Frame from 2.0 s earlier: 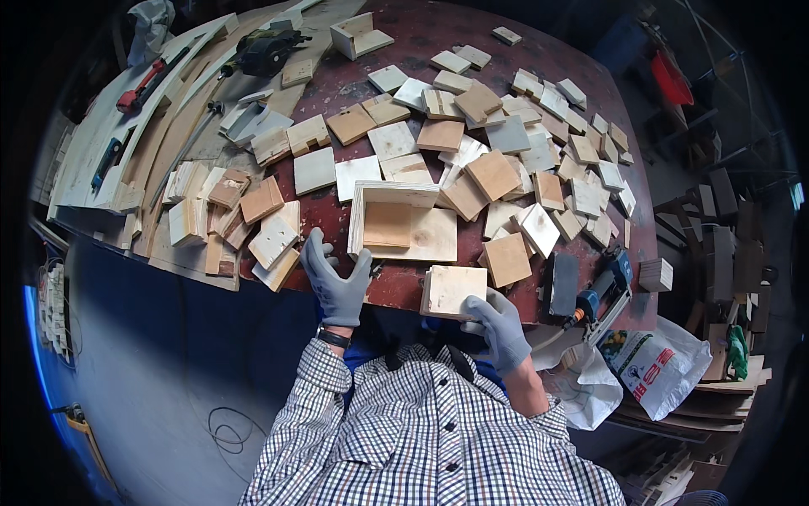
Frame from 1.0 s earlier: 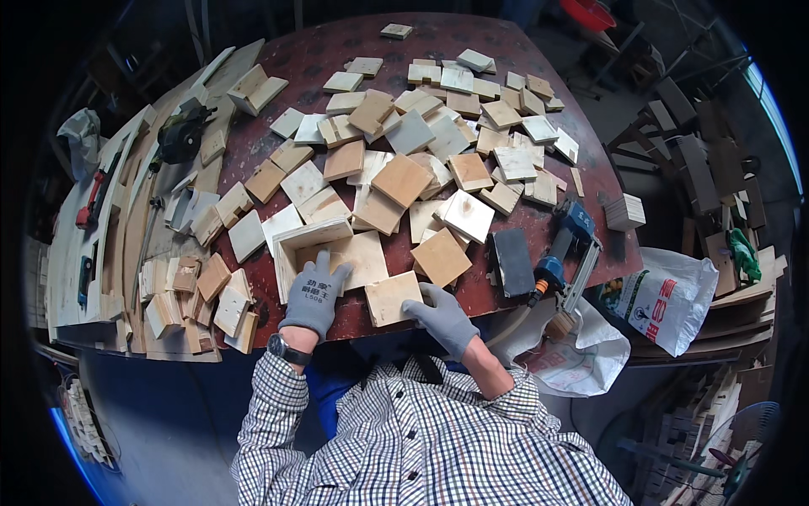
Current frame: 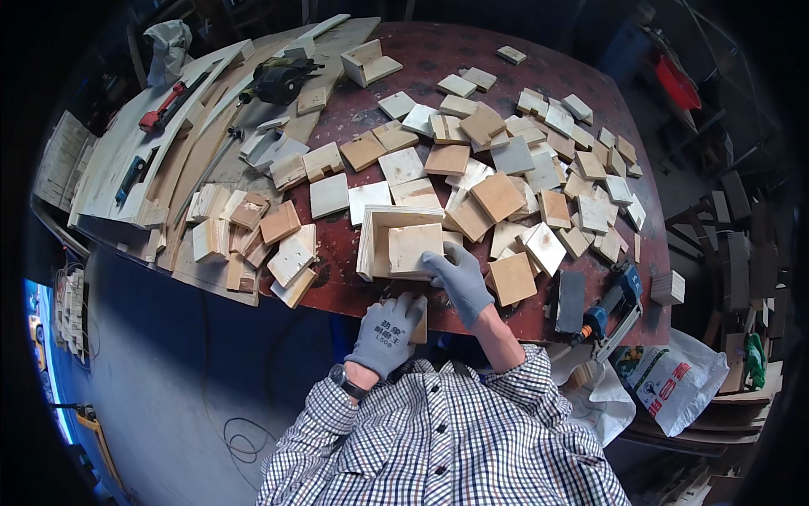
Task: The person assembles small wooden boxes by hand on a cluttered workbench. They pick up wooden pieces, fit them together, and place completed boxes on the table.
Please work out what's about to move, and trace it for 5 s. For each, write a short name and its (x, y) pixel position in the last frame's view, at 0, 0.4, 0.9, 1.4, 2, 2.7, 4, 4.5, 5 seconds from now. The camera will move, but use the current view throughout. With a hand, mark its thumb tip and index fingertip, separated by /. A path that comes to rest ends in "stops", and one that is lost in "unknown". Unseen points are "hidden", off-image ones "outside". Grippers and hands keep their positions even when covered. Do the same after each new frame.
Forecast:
stack of pale wooden squares: (415, 249) (401, 240) stops
golden brown wooden square: (417, 323) (405, 301) (405, 301) (405, 301) (405, 301) (405, 301) (407, 299) (410, 311) (458, 270)
left hand: (410, 341)/(420, 300) (393, 320)/(371, 297) (391, 274)/(368, 238) (387, 270)/(367, 239) (388, 268)/(366, 239) (391, 268)/(369, 238) (377, 268)/(359, 243) (373, 265)/(354, 246) (372, 264)/(348, 248)
right hand: (428, 254)/(431, 248) (411, 246)/(422, 251) (414, 273)/(435, 254) (415, 268)/(428, 252) (405, 263)/(431, 253) (410, 266)/(435, 252) (433, 318)/(438, 282) (413, 336)/(418, 301) (447, 290)/(464, 249)

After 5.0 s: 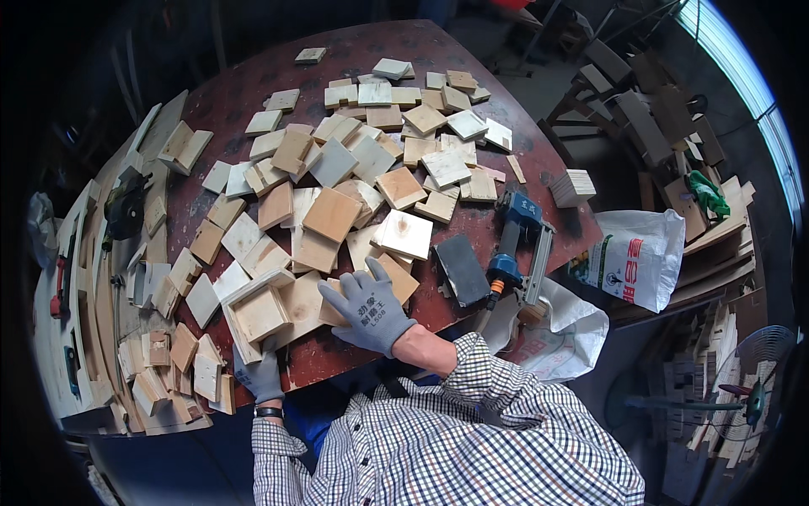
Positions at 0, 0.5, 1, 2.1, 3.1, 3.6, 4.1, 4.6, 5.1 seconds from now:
golden brown wooden square: (336, 304) (351, 273) hidden (361, 264) stops
orange wooden square: (332, 214) (332, 214) (332, 214) (354, 189) (356, 170) stops
notched brown plywood piece: hidden hidden hidden hidden (338, 204) (342, 199) (328, 233) (279, 303) (260, 304)
right hand: (338, 327)/(328, 284) (355, 297)/(344, 259) (351, 283)/(342, 263) (352, 215)/(362, 209) (360, 206)/(349, 197) (342, 213)/(363, 187) (360, 205)/(307, 221) (300, 326)/(276, 261) (280, 311)/(260, 299)

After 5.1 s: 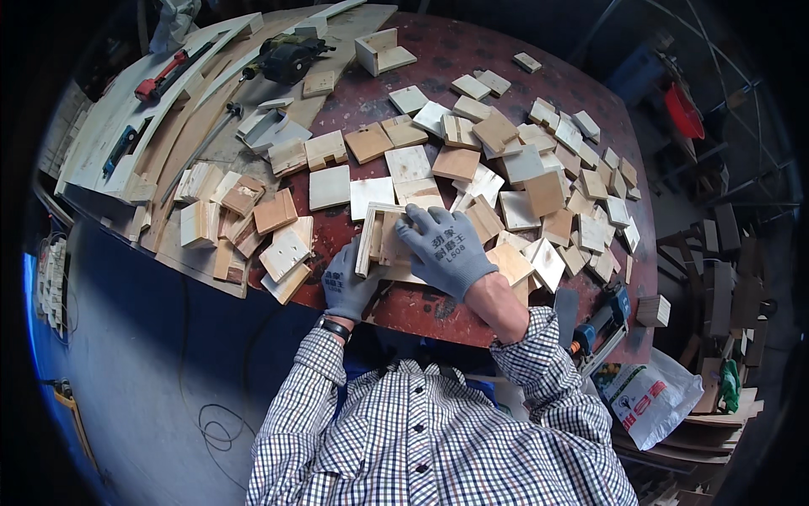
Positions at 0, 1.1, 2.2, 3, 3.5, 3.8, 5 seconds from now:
notched brown plywood piece: (407, 231) (514, 196) (517, 217) stops
grey wooden square: (523, 164) (523, 164) (523, 164) (523, 164) (523, 164) (523, 164) (564, 198)
cream plywood block: hidden hidden hidden hidden hidden (523, 140) (498, 160)
left hand: (383, 264)/(364, 238) (376, 275)/(359, 243) (377, 289)/(348, 274) (371, 299)/(343, 275) (371, 299)/(346, 272) (372, 295)/(346, 274) (375, 282)/(342, 264)
right hand: (416, 250)/(407, 227) (519, 207)/(524, 195) (506, 151)/(508, 141) (485, 156)/(496, 127) (498, 128)/(504, 118) (518, 149)/(533, 131) (565, 205)/(560, 188)

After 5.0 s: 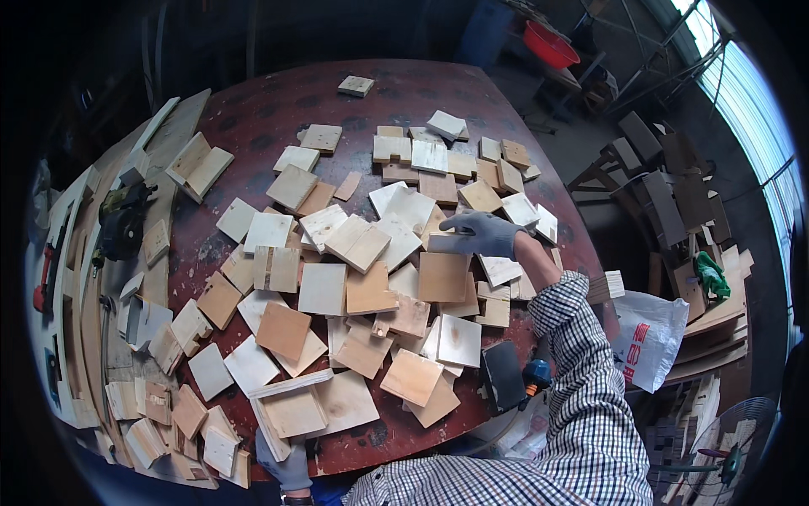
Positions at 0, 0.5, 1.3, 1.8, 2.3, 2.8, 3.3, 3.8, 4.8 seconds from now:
grey wooden square: (451, 242) (479, 219) hidden hidden (381, 246) stops
pinkish brown notched square: hidden hidden hidden hidden hidden hidden (387, 312) (297, 418) (330, 302)
right hand: (457, 246)/(444, 225) (490, 213)/(489, 209) (377, 243)/(368, 240) (350, 269)/(366, 247) (386, 266)/(376, 234) (382, 297)/(364, 251) (373, 323)/(358, 276) (341, 432)/(306, 384) (364, 310)/(356, 292)

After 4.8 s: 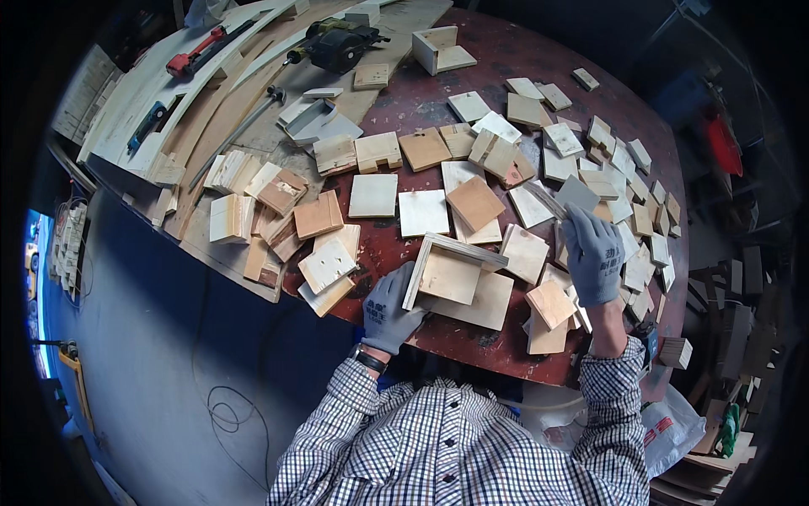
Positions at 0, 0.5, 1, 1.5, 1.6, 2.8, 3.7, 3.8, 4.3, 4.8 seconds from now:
white wooden square with holes: (326, 264) (326, 264) (326, 263) (474, 248) (481, 290) (319, 281) stops
notched light wooden piece: (341, 239) (341, 239) (341, 239) (341, 239) (341, 239) (336, 246) (451, 270) (450, 268) (448, 271) (344, 274)
pinkish brown notched square: (546, 202) (537, 207) (529, 211) stops
left hand: (428, 303)/(410, 264) (442, 301)/(414, 262) (445, 299)/(421, 279) (441, 296)/(417, 261) (440, 294)/(415, 259) (436, 298)/(422, 288) (439, 296)/(411, 261) (438, 295)/(412, 260) (436, 295)/(410, 259) (420, 294)/(403, 271)
right hand: (566, 224)/(570, 208) (496, 211)/(495, 200) (359, 275)/(330, 244) (487, 282)/(489, 219) (494, 311)/(484, 269) (359, 261)/(357, 233) (467, 313)/(467, 272) (466, 311)/(466, 270) (463, 308)/(466, 271) (367, 300)/(368, 277)

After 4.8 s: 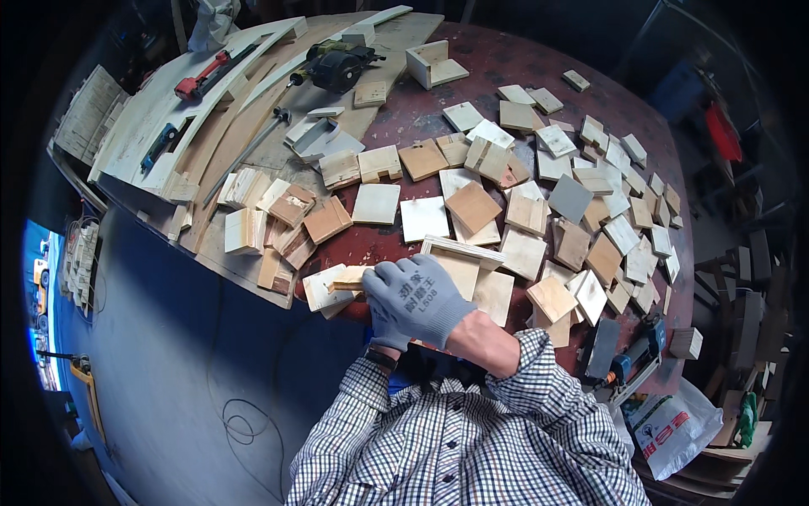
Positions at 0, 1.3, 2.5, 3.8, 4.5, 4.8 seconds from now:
golden brown wooden square: (552, 299) (534, 284) (591, 247) (580, 258) stops
notched light wooden piece: (351, 278) (334, 291) stops
left hand: (427, 298)/(409, 277) (402, 284)/(390, 268) (419, 292)/(395, 282) (420, 308)/(388, 292) (415, 312)/(381, 293) (408, 312)/(377, 288)
right hand: (374, 301)/(374, 280) (524, 320)/(542, 282) (592, 256)/(598, 253) (594, 184)/(599, 179) (615, 216)/(622, 206) (627, 235)/(632, 217)

